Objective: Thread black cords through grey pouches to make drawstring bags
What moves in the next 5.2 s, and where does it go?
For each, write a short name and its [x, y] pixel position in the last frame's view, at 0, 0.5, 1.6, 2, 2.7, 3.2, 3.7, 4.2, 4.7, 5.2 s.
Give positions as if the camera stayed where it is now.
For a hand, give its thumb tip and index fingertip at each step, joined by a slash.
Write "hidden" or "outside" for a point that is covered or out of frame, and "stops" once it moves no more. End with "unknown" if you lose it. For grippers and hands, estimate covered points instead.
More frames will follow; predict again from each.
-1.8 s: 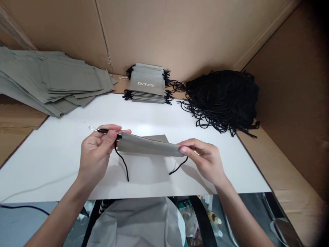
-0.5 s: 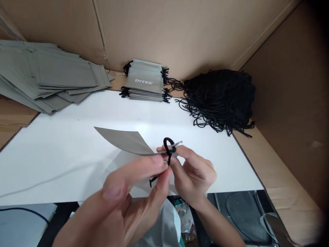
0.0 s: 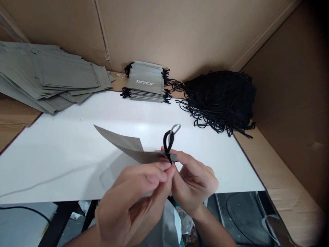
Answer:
grey INTEX pouch: [131, 148] [154, 168] [153, 182] [149, 180] [132, 172] [134, 150] [119, 137] [115, 146] [126, 150] [126, 156]
black drawstring cord: [168, 145] [159, 145] [159, 147] [156, 142] [150, 119] [152, 136] [146, 133] [148, 137] [142, 126] [134, 123]
metal threading needle: [174, 132] [155, 121] [160, 121] [158, 118] [159, 85] [159, 117] [155, 119] [161, 128] [148, 111] [136, 106]
left hand: [170, 177]/[170, 177] [164, 153]/[152, 152] [156, 149]/[154, 158] [153, 145]/[153, 152] [144, 129]/[144, 129] [145, 138]/[148, 139] [139, 137]/[143, 137] [139, 141]/[142, 142] [138, 136]/[138, 138] [133, 137]/[131, 139]
right hand: [165, 161]/[166, 152] [164, 162]/[164, 158] [163, 152]/[161, 156] [160, 145]/[157, 147] [156, 121]/[154, 128] [155, 137]/[157, 139] [148, 136]/[150, 140] [146, 141]/[148, 145] [144, 134]/[142, 135] [138, 134]/[134, 138]

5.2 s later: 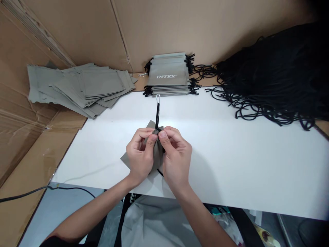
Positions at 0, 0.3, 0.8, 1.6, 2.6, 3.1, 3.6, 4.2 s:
grey INTEX pouch: [152, 154] [149, 157] [148, 160] [134, 201] [113, 218] [117, 209] [130, 191] [141, 187]
black drawstring cord: [157, 120] [151, 124] [148, 127] [116, 145] [96, 156] [136, 164] [132, 161] [143, 161]
metal threading needle: [158, 102] [148, 105] [145, 108] hidden hidden hidden hidden [71, 144]
left hand: [157, 135]/[155, 137] [152, 137]/[149, 141] [149, 140]/[148, 143] [120, 148]/[126, 153] unknown
right hand: [162, 132]/[158, 135] [155, 135]/[153, 139] [153, 137]/[152, 143] [144, 144]/[138, 151] [132, 163]/[125, 172] [137, 167]/[138, 161] [140, 166]/[133, 183] [150, 166]/[146, 187]

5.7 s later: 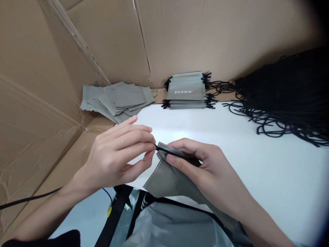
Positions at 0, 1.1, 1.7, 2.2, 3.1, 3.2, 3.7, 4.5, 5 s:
grey INTEX pouch: [175, 182] [182, 182] [177, 168] [186, 150] [182, 147] [183, 148] [194, 147] [212, 141] [216, 147]
black drawstring cord: [172, 154] [171, 156] [175, 157] [174, 147] [173, 157] [174, 159] [188, 163] [199, 144] [201, 144]
left hand: [151, 150]/[153, 152] [148, 148]/[148, 154] [156, 150]/[160, 152] [139, 136]/[143, 141] [143, 139]/[149, 144] [144, 141]/[150, 146] [158, 147]/[167, 149] [193, 139]/[181, 125] [187, 131]/[185, 123]
right hand: [166, 155]/[156, 152] [175, 160]/[169, 163] [176, 158]/[167, 156] [225, 143]/[214, 147] [204, 150]/[205, 141] [205, 150]/[205, 143] [214, 146]/[212, 135] [205, 146]/[204, 151] [205, 144]/[213, 158]

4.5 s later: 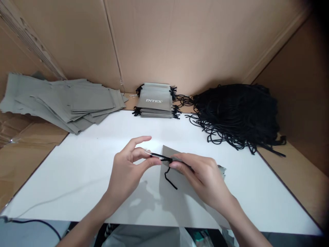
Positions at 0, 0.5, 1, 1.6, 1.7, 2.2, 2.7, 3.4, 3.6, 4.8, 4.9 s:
grey INTEX pouch: [177, 156] [181, 163] [183, 167] [185, 173] [185, 174] [185, 176] [188, 174] [210, 188] [207, 177] [198, 176] [197, 177]
black drawstring cord: [167, 161] [168, 162] [170, 159] [168, 166] [169, 166] [166, 166] [165, 163] [168, 185] [166, 168] [149, 170] [153, 157]
metal threading needle: [150, 153] [154, 152] [154, 153] [149, 160] hidden hidden hidden hidden [161, 171] [161, 164] [159, 165]
left hand: [161, 156]/[150, 140] [155, 151]/[154, 139] [153, 153]/[152, 141] [163, 166]/[165, 159] [163, 168]/[167, 164] [154, 162]/[159, 167] [146, 162]/[149, 163] [158, 178]/[156, 187] unknown
right hand: [172, 162]/[171, 166] [172, 161]/[178, 174] [176, 161]/[179, 173] [171, 169]/[175, 176] [171, 169]/[175, 176] [171, 168]/[180, 179] [175, 165]/[179, 174] [181, 181]/[193, 192] [185, 176]/[196, 186] [185, 167]/[187, 177] [183, 169]/[186, 178]

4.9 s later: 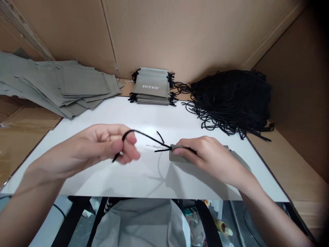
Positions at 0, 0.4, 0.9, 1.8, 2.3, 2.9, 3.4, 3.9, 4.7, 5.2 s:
grey INTEX pouch: [188, 155] [189, 160] [191, 161] [191, 163] [218, 174] [181, 140] [172, 138] [162, 122] [157, 145] [155, 154]
black drawstring cord: [147, 137] [158, 144] [159, 146] [159, 151] [169, 130] [158, 115] [148, 118] [126, 127] [105, 133] [106, 137]
metal threading needle: [153, 146] [151, 150] [156, 150] [163, 142] [169, 134] hidden hidden hidden hidden hidden
left hand: [129, 143]/[132, 150] [161, 134]/[157, 130] [158, 140]/[153, 135] [158, 147]/[152, 144] [151, 166]/[145, 154] [150, 120]/[153, 115] [136, 109]/[139, 111] [126, 114]/[130, 117] [124, 135]/[122, 140] [123, 135]/[115, 145]
right hand: [175, 148]/[178, 157] [174, 152]/[182, 162] [177, 153]/[184, 162] [177, 154]/[182, 163] [205, 148]/[210, 166] [172, 119]/[184, 135] [162, 128]/[169, 138] [186, 121]/[189, 113] [185, 130]/[181, 133] [181, 125]/[176, 127]

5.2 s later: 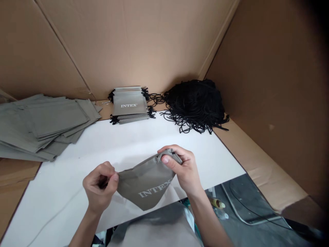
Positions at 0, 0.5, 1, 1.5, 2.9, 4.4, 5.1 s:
grey INTEX pouch: [147, 182] [145, 184] [150, 196] [149, 189] [155, 196] [157, 178] [163, 172]
black drawstring cord: [103, 183] [102, 187] [102, 190] [108, 196] [111, 185] [127, 178] [136, 170]
left hand: [116, 170]/[111, 182] [114, 174]/[110, 186] [116, 177]/[113, 187] [118, 184]/[115, 194] [124, 171]/[123, 178] [130, 162]/[132, 166] [133, 159]/[138, 160]
right hand: [160, 156]/[157, 154] [159, 155]/[155, 154] [162, 162]/[161, 155] [150, 173]/[155, 170] [176, 157]/[175, 163] [182, 153]/[183, 159] [188, 150]/[192, 158]

